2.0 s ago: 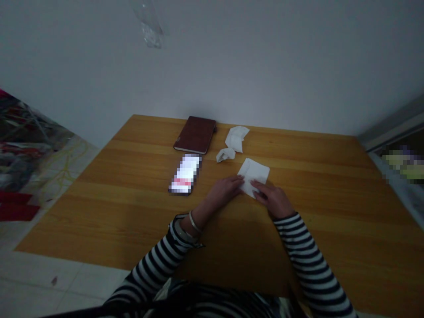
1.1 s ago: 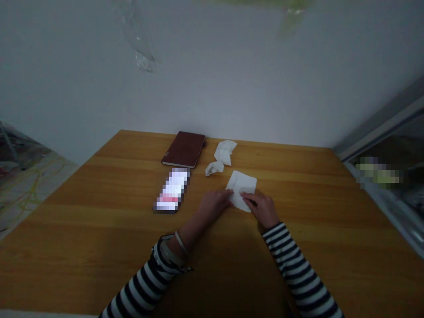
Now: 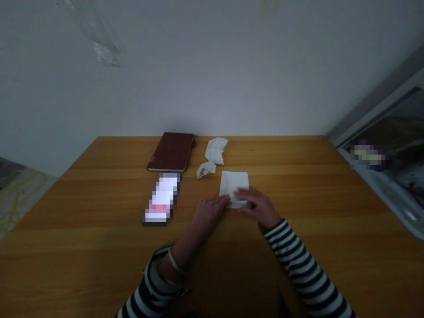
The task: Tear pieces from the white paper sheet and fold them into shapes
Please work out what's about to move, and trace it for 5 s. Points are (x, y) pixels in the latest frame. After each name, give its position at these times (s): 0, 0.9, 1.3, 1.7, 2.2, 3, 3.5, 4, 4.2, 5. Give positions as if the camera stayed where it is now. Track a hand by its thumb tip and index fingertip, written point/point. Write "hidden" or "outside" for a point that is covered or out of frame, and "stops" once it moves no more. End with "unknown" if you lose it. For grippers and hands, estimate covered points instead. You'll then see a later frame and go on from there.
white paper sheet: (234, 189) (235, 188) (235, 185) (234, 184) (235, 184) (255, 177) (267, 173) (215, 203) (212, 207) (216, 199)
left hand: (224, 208)/(230, 200) (225, 202)/(227, 200) (229, 204)/(230, 196) (229, 203)/(222, 185) (230, 209)/(228, 205) (235, 199)/(241, 195) (231, 194)/(233, 189) (211, 193)/(219, 190) (210, 199)/(215, 195) (197, 193)/(219, 192)
right hand: (239, 207)/(235, 195) (243, 200)/(240, 202) (243, 196)/(243, 198) (250, 191)/(252, 195) (249, 193)/(251, 198) (270, 181)/(268, 184) (283, 178)/(282, 177) (232, 216)/(224, 216) (228, 211)/(221, 202) (225, 202)/(227, 205)

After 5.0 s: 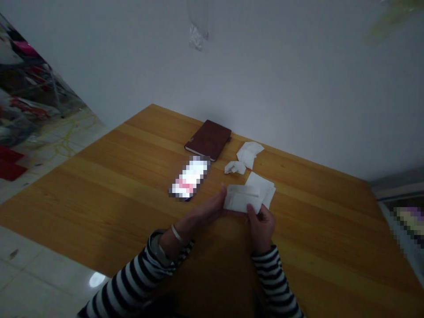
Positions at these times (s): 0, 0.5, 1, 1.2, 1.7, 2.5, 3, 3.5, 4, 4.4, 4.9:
white paper sheet: (242, 199) (245, 202) (245, 203) (246, 203) (244, 203) (245, 204) (245, 204) (243, 203) (241, 201) (239, 201) (253, 197)
left hand: (230, 187)/(246, 193) (238, 203)/(245, 203) (239, 198)/(244, 202) (240, 199)/(245, 205) (240, 198)/(244, 203) (240, 199)/(244, 206) (241, 200)/(243, 207) (238, 198)/(238, 207) (236, 198)/(236, 200) (242, 209)/(233, 193) (225, 190)/(217, 181)
right hand: (248, 205)/(247, 209) (250, 209)/(249, 209) (251, 205)/(250, 210) (254, 204)/(254, 212) (252, 204)/(258, 193) (253, 203)/(252, 197) (253, 204)/(253, 196) (245, 207)/(251, 194) (248, 207)/(250, 193) (250, 209)/(254, 193) (259, 206)/(262, 193)

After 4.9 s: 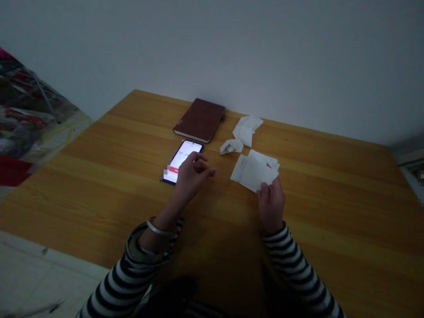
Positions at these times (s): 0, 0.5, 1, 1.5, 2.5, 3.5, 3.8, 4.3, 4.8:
white paper sheet: (253, 175) (235, 176) (240, 194) (241, 194) (233, 172) (239, 187) (250, 183) (245, 184) (246, 186)
left hand: (219, 170)/(210, 162) (235, 183)/(228, 170) (237, 189)/(237, 188) (223, 176)/(224, 179) (213, 164)/(214, 170) (236, 184)/(240, 183) (240, 188)/(244, 182) (241, 184)/(246, 185) (239, 182)/(241, 192)
right hand: (260, 183)/(263, 169) (240, 192)/(249, 175) (248, 191)/(245, 193) (252, 188)/(249, 191) (263, 185)/(262, 175) (248, 194)/(242, 189) (255, 189)/(255, 194) (249, 190)/(254, 197) (249, 188)/(255, 196)

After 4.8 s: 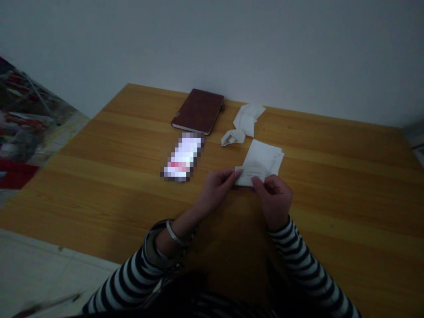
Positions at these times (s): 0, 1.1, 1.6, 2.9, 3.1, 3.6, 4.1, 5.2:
white paper sheet: (250, 177) (249, 177) (247, 176) (251, 183) (253, 183) (241, 178) (239, 176) (239, 185)
left hand: (242, 173)/(244, 183) (241, 173)/(241, 183) (240, 172)/(241, 181) (249, 184)/(254, 203) (249, 182)/(249, 201) (234, 167)/(236, 182) (237, 168)/(242, 178) (239, 169)/(247, 178)
right hand: (253, 179)/(260, 187) (254, 179)/(256, 161) (254, 178)/(257, 160) (260, 182)/(262, 161) (259, 181)/(263, 160) (244, 186)/(246, 167) (242, 187)/(251, 164) (242, 188)/(241, 176)

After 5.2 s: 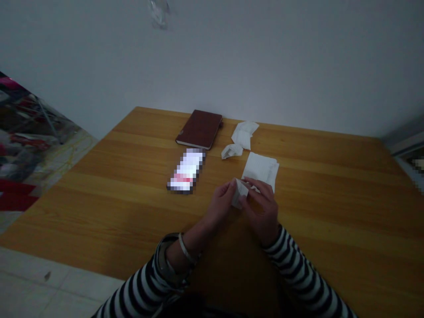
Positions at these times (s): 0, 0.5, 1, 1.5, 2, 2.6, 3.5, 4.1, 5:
white paper sheet: (240, 193) (238, 192) (238, 191) (252, 203) (252, 205) (256, 209) (255, 204) (256, 196) (259, 196)
left hand: (239, 179)/(247, 187) (244, 184)/(251, 180) (242, 183)/(252, 176) (255, 200)/(249, 174) (256, 203)/(250, 175) (258, 205)/(249, 173) (255, 198)/(255, 184) (251, 192)/(254, 208) (251, 192)/(254, 201)
right hand: (243, 197)/(241, 186) (247, 202)/(240, 184) (248, 205)/(242, 183) (254, 193)/(251, 191) (252, 194)/(249, 196) (254, 196)/(252, 200) (256, 191)/(253, 195) (251, 192)/(255, 202) (255, 189)/(255, 196)

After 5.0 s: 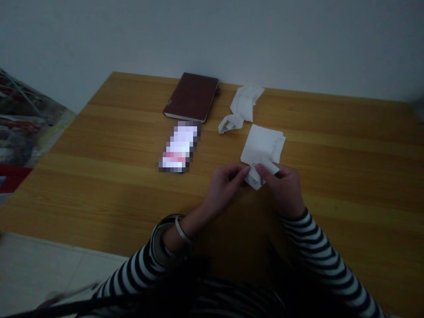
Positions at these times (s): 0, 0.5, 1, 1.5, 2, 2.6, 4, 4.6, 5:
white paper sheet: (260, 173) (257, 170) (258, 174) (257, 170) (247, 171) (255, 166) (260, 169) (254, 162) (254, 163)
left hand: (252, 170)/(254, 179) (250, 168)/(248, 178) (251, 171)/(249, 180) (249, 168)/(248, 177) (243, 163)/(250, 163) (256, 172)/(266, 162) (254, 169)/(264, 165) (243, 160)/(254, 160) (242, 159)/(252, 160)
right hand: (257, 166)/(256, 174) (254, 167)/(256, 182) (255, 172)/(255, 160) (252, 168)/(252, 170) (251, 175)/(243, 173) (258, 169)/(262, 175) (262, 165)/(269, 167) (251, 169)/(250, 178) (255, 167)/(241, 175)

